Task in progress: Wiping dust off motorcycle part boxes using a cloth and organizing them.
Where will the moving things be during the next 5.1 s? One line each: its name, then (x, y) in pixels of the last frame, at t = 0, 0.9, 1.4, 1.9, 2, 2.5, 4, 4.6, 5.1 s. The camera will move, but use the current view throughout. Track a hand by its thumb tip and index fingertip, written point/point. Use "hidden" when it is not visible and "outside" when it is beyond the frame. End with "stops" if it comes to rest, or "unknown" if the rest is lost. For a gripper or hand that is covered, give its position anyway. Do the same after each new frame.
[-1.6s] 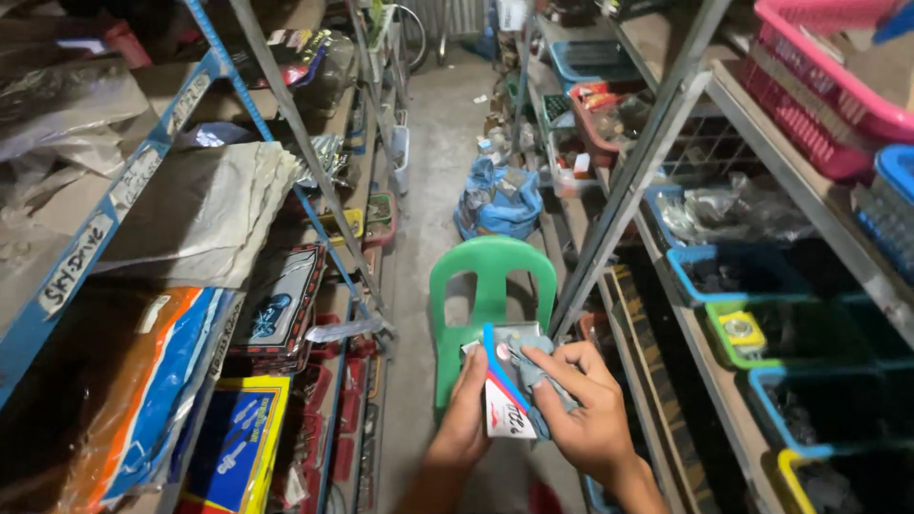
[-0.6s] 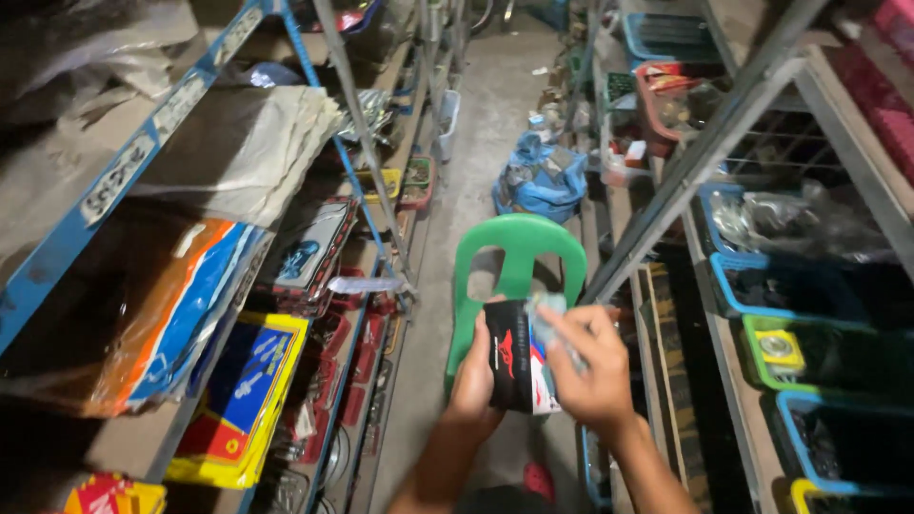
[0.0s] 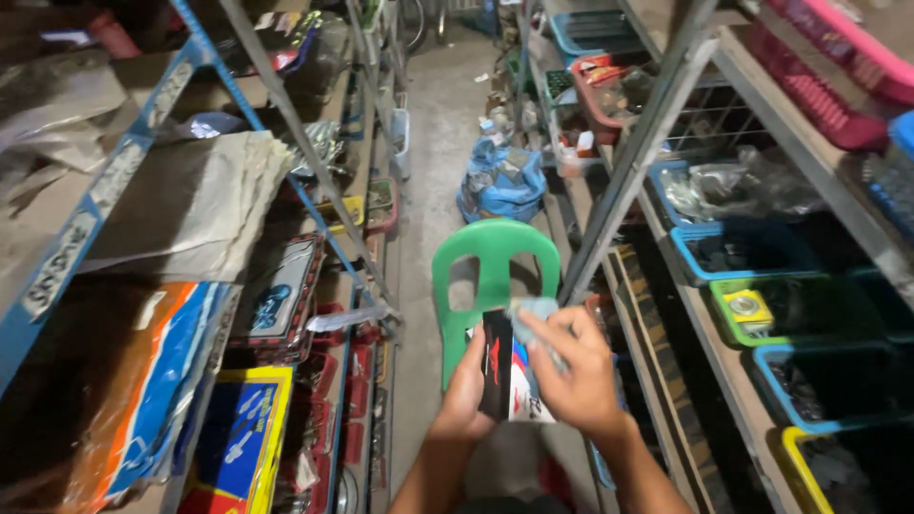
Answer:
small black and white parts box with blue and red stripe: (511, 368) (526, 364) (519, 377) (530, 353) (533, 345) (506, 324) (523, 343) (512, 373) (533, 346)
gray-blue wiping cloth: (534, 323) (551, 325) (533, 301) (530, 294) (534, 287) (526, 352) (561, 351) (516, 307) (548, 374)
left hand: (478, 329)/(516, 324) (486, 323)/(530, 317) (488, 329)/(525, 320) (493, 331)/(516, 308) (491, 331)/(509, 299) (468, 325)/(497, 302) (485, 340)/(498, 308) (479, 357)/(487, 321) (505, 360)/(506, 329)
right hand: (535, 351)/(523, 319) (545, 366)/(530, 337) (535, 332)/(520, 300) (543, 313)/(524, 287) (545, 308)/(527, 284) (540, 384)/(514, 367) (570, 367)/(546, 342) (522, 339)/(505, 309) (553, 399)/(533, 381)

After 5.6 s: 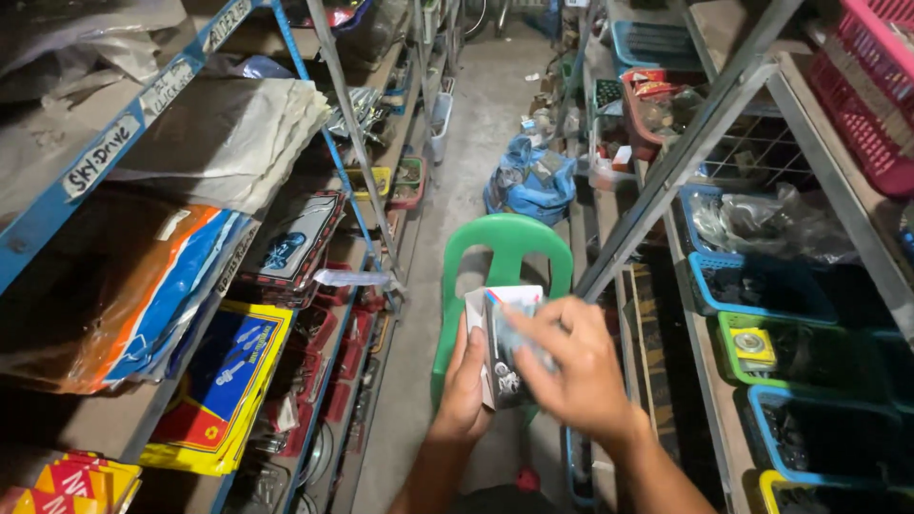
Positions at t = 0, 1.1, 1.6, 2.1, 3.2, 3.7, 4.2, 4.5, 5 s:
small black and white parts box with blue and red stripe: (497, 343) (474, 313) (466, 311) (469, 319) (483, 302) (486, 328) (462, 329) (457, 289) (478, 296)
gray-blue wiping cloth: (520, 331) (467, 362) (492, 349) (485, 344) (494, 335) (488, 276) (472, 272) (440, 316) (518, 275)
left hand: (474, 335)/(483, 299) (447, 311)/(464, 285) (443, 317)/(467, 299) (446, 334)/(447, 291) (450, 312)/(472, 292) (459, 307)/(487, 288) (437, 307)/(461, 285) (421, 289)/(452, 277) (464, 286)/(501, 275)
right hand: (519, 357)/(504, 318) (490, 385)/(465, 356) (511, 373)/(487, 347) (492, 360)/(473, 330) (499, 363)/(478, 344) (504, 313)/(482, 292) (485, 300)/(469, 274) (455, 344)/(432, 327) (519, 301)/(510, 273)

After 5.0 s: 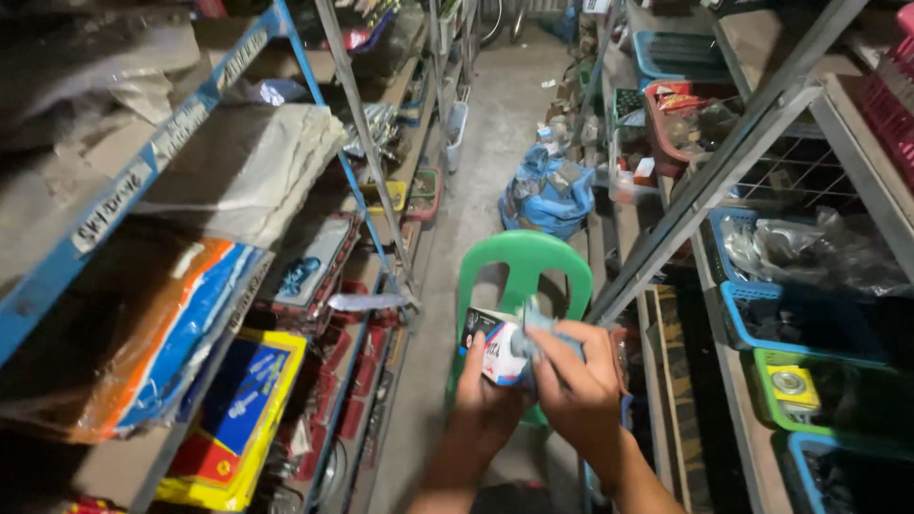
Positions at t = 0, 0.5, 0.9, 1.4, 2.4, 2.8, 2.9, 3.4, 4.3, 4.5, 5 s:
small black and white parts box with blue and red stripe: (494, 347) (498, 349) (452, 344) (445, 346) (534, 357) (478, 355) (466, 339) (471, 368) (517, 371) (500, 373) (473, 400)
gray-blue wiping cloth: (538, 334) (551, 324) (513, 341) (503, 367) (610, 342) (519, 329) (494, 362) (502, 341) (549, 368) (534, 358) (502, 345)
left hand: (478, 337)/(519, 324) (496, 354)/(516, 324) (444, 349)/(449, 328) (449, 351)/(439, 330) (500, 345)/(510, 305) (456, 346)/(465, 297) (437, 336)/(449, 296) (443, 351)/(465, 315) (497, 355)/(520, 327) (475, 352)/(497, 317) (442, 377)/(479, 345)
right hand: (540, 362)/(530, 333) (545, 346)/(542, 314) (507, 362)/(507, 336) (494, 381)/(508, 362) (620, 354)/(619, 311) (519, 364)/(509, 325) (494, 397)/(483, 357) (503, 375)/(490, 338) (552, 399)/(535, 368) (534, 374)/(523, 344) (522, 370)/(507, 345)

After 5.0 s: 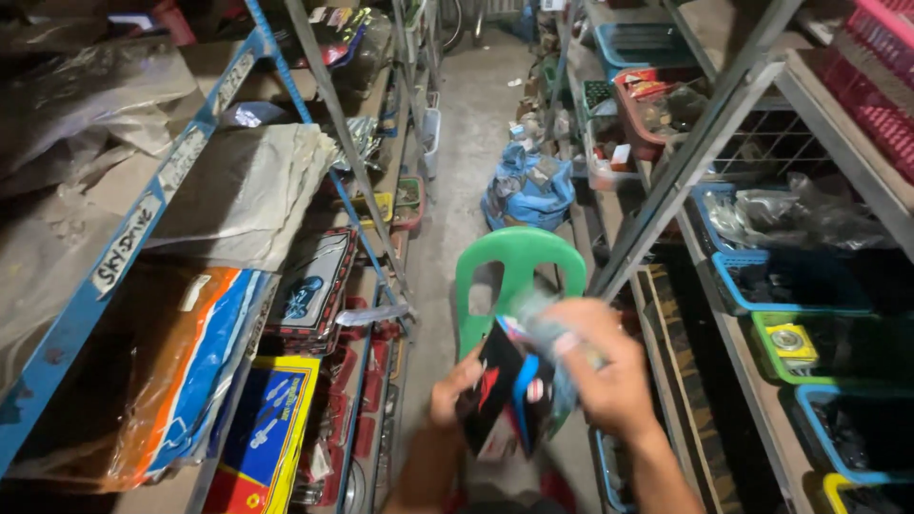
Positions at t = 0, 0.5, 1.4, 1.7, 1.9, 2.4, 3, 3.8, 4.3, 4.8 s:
small black and white parts box with blue and red stripe: (508, 388) (547, 406) (530, 380) (537, 394) (507, 381) (576, 379) (615, 380) (488, 402) (501, 376) (558, 388)
gray-blue wiping cloth: (543, 328) (600, 373) (584, 366) (545, 338) (529, 370) (608, 338) (660, 337) (479, 373) (516, 435) (603, 374)
left hand: (475, 370)/(506, 335) (516, 393)/(538, 347) (490, 371)/(515, 342) (497, 369)/(507, 331) (478, 346)/(521, 339) (548, 358)/(560, 323) (567, 362)/(574, 334) (456, 366)/(489, 355) (454, 368)/(508, 359) (525, 369)/(562, 347)
right hand: (567, 351)/(548, 328) (595, 375)/(569, 361) (575, 366)/(566, 342) (566, 360)/(551, 318) (542, 415)/(522, 369) (621, 383)/(602, 339) (683, 359)/(657, 338) (502, 402)/(482, 362) (553, 452)/(520, 418) (600, 396)/(580, 373)

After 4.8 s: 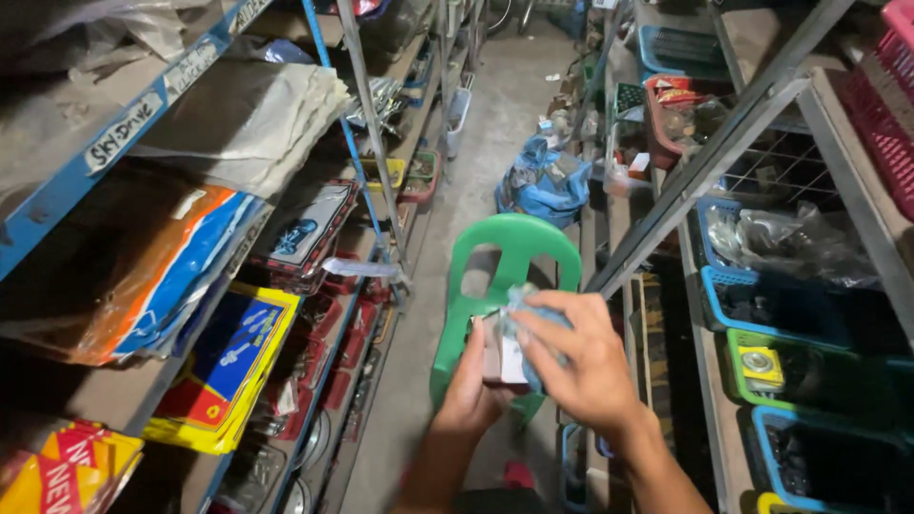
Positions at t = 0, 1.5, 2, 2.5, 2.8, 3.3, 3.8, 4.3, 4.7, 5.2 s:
small black and white parts box with blue and red stripe: (503, 348) (468, 308) (480, 318) (510, 310) (487, 313) (472, 335) (481, 313) (535, 342) (525, 306) (481, 304)
gray-blue wiping cloth: (531, 326) (457, 324) (510, 316) (536, 324) (516, 312) (505, 274) (488, 309) (566, 287) (549, 326) (498, 337)
left hand: (474, 325)/(514, 312) (432, 295)/(475, 293) (455, 289)/(498, 286) (482, 299)/(523, 295) (460, 299)/(501, 293) (454, 342)/(484, 320) (463, 322)/(490, 302) (525, 322)/(545, 309) (506, 309)/(530, 302) (461, 305)/(486, 299)
right hand: (525, 346)/(510, 321) (470, 351)/(450, 317) (530, 318)/(510, 286) (549, 330)/(538, 302) (525, 323)/(513, 297) (504, 304)/(493, 271) (484, 352)/(485, 312) (563, 327)/(556, 286) (552, 367)/(541, 330) (489, 380)/(486, 335)

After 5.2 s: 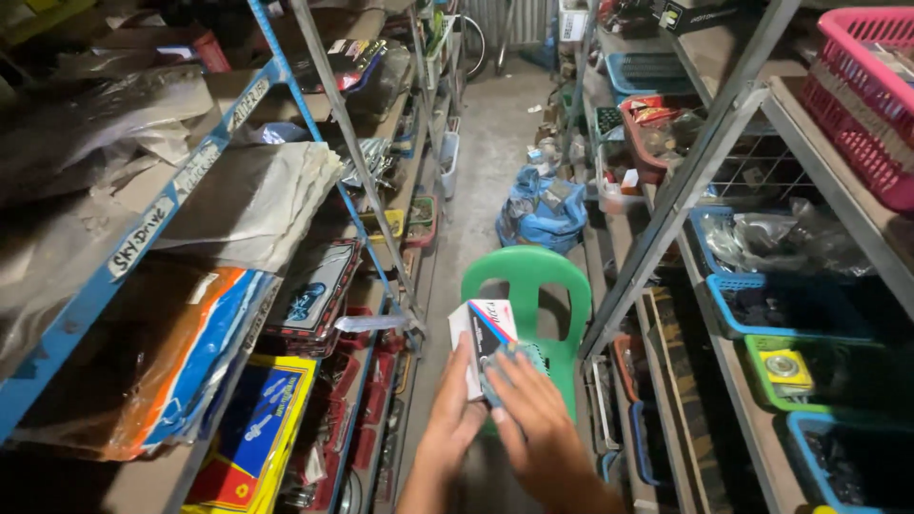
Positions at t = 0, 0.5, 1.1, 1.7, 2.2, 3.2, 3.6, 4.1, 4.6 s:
small black and white parts box with blue and red stripe: (484, 340) (443, 409) (461, 380) (521, 381) (522, 372) (466, 391) (472, 344) (488, 340) (504, 355)
gray-blue wiping cloth: (503, 371) (440, 387) (469, 395) (545, 408) (545, 378) (469, 356) (460, 369) (499, 367) (540, 378)
left hand: (464, 344)/(489, 333) (433, 399)/(456, 383) (447, 388)/(467, 372) (507, 389)/(525, 371) (508, 377)/(525, 366) (463, 381)/(480, 362) (451, 357)/(475, 347) (473, 355)/(493, 346) (490, 367)/(501, 360)
right hand: (500, 416)/(490, 372) (438, 424)/(434, 379) (470, 433)/(459, 391) (549, 449)/(534, 409) (548, 417)/(534, 378) (461, 391)/(463, 349) (465, 408)/(459, 366) (505, 401)/(492, 363) (542, 413)/(528, 378)

